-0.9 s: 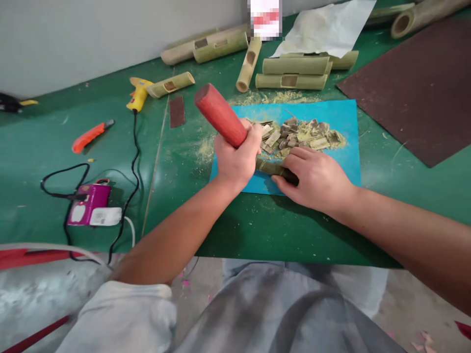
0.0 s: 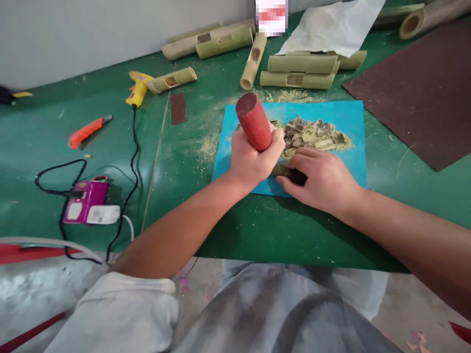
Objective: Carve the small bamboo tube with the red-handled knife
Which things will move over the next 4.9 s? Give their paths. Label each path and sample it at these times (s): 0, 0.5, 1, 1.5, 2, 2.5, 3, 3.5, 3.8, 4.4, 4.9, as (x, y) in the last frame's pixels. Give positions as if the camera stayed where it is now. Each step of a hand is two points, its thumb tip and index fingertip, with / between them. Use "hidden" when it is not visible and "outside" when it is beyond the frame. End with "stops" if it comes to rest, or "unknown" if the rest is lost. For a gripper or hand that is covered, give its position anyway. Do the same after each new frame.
red-handled carving knife: (257, 128) (242, 119) (244, 134) (240, 135) (240, 136) (243, 143) (232, 124) (241, 131) (238, 131) stops
small dark green bamboo tube: (288, 174) (286, 173) (285, 173) (284, 173) (284, 173) (279, 171) (280, 171) (278, 173) stops
left hand: (286, 126)/(266, 153) (283, 114)/(266, 147) (283, 128)/(267, 151) (282, 125)/(265, 149) (273, 127)/(263, 149) (280, 133)/(264, 152) (272, 116)/(258, 148) (280, 121)/(265, 150) (276, 119)/(262, 151) (278, 126)/(262, 150) (275, 124)/(261, 149)
right hand: (283, 176)/(293, 182) (282, 176)/(289, 180) (282, 176)/(288, 180) (282, 176)/(288, 180) (283, 176)/(285, 175) (281, 175)/(284, 174) (279, 175)/(285, 175) (277, 176)/(282, 177) stops

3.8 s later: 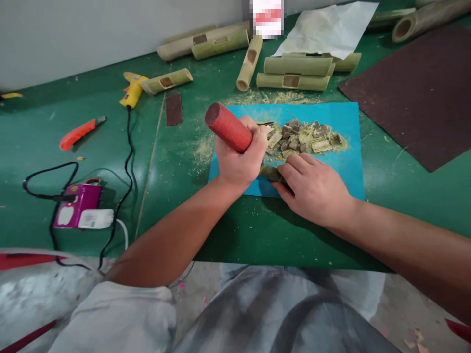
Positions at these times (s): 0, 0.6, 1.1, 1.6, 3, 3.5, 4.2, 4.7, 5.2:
red-handled carving knife: (234, 133) (232, 136) (231, 135) (233, 134) (231, 144) (228, 142) (224, 140) (225, 148) (227, 148)
left hand: (272, 121)/(258, 153) (273, 128)/(258, 152) (270, 126)/(257, 151) (271, 124)/(258, 152) (267, 134)/(258, 156) (265, 134)/(257, 155) (264, 134)/(253, 154) (263, 135)/(259, 157) (264, 139)/(258, 159)

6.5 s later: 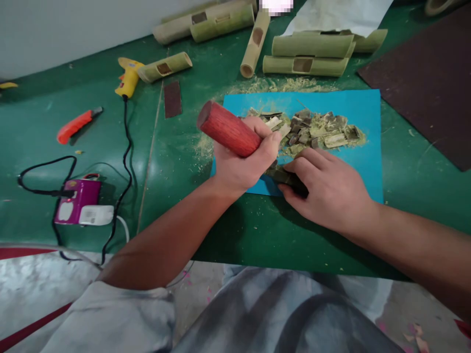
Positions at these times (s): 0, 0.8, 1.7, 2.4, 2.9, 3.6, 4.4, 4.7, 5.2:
red-handled carving knife: (236, 135) (226, 135) (234, 126) (252, 132) (251, 124) (243, 129) (239, 123) (240, 130) (242, 139)
left hand: (291, 131)/(270, 153) (274, 125)/(263, 153) (278, 117)/(260, 146) (299, 130)/(271, 148) (295, 128)/(266, 153) (290, 121)/(272, 148) (286, 114)/(272, 145) (279, 128)/(270, 145) (285, 125)/(265, 149)

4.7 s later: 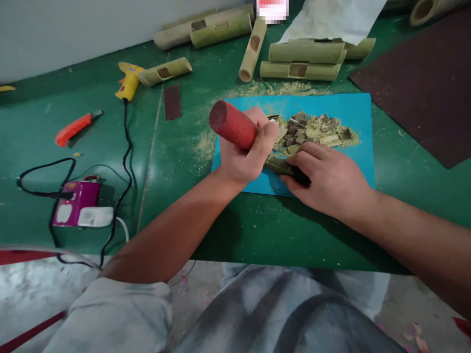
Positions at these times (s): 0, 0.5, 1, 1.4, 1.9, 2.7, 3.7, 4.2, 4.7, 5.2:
red-handled carving knife: (239, 130) (242, 139) (229, 119) (239, 125) (245, 127) (243, 130) (250, 114) (242, 122) (244, 139) (242, 138)
left hand: (277, 128)/(268, 145) (282, 125)/(264, 149) (265, 108)/(256, 135) (280, 113)/(260, 143) (291, 123)/(261, 150) (286, 119)/(267, 149) (293, 118)/(261, 150) (285, 113)/(268, 146) (286, 128)/(268, 151) (285, 123)/(263, 150)

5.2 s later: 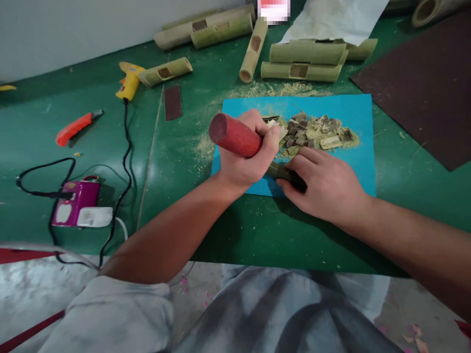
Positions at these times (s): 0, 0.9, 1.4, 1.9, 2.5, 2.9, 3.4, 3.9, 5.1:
red-handled carving knife: (241, 139) (233, 128) (252, 122) (233, 117) (244, 140) (251, 149) (268, 149) (268, 150) (266, 133)
small dark green bamboo tube: (286, 175) (283, 175) (286, 176) (284, 175) (294, 174) (301, 174) (300, 179) (299, 180) (294, 180)
left hand: (285, 124)/(263, 151) (279, 116)/(261, 147) (296, 119)/(263, 152) (279, 106)/(261, 141) (301, 140)/(288, 152) (309, 138)/(290, 164) (313, 140)/(294, 161) (314, 141)/(293, 162) (310, 127)/(289, 156)
right hand: (283, 176)/(289, 179) (283, 178)/(289, 180) (280, 181)/(287, 183) (283, 179)/(288, 179) (291, 182)/(293, 173) (294, 179)/(299, 176) (299, 182)/(303, 182) (296, 181)/(297, 181) (291, 182)/(298, 183)

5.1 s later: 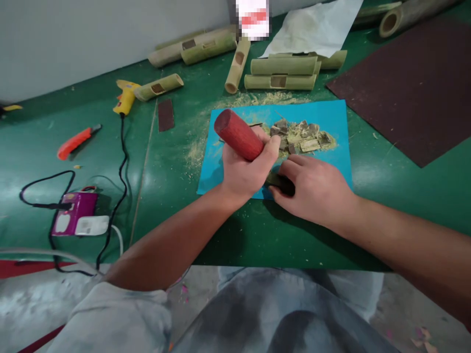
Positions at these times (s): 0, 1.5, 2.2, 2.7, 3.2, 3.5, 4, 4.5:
red-handled carving knife: (244, 140) (239, 149) (241, 145) (231, 139) (236, 139) (245, 142) (229, 131) (220, 160)
left hand: (282, 133)/(268, 160) (275, 142)/(268, 166) (286, 137)/(261, 163) (270, 124)/(259, 156) (280, 131)/(260, 156) (285, 131)/(264, 161) (269, 123)/(257, 156) (262, 159)/(259, 161)
right hand: (276, 184)/(282, 185) (271, 186)/(279, 187) (269, 186)/(279, 189) (270, 184)/(278, 187) (270, 186)/(277, 186) (270, 186)/(278, 187) (272, 184)/(281, 186) (277, 183)/(272, 177)

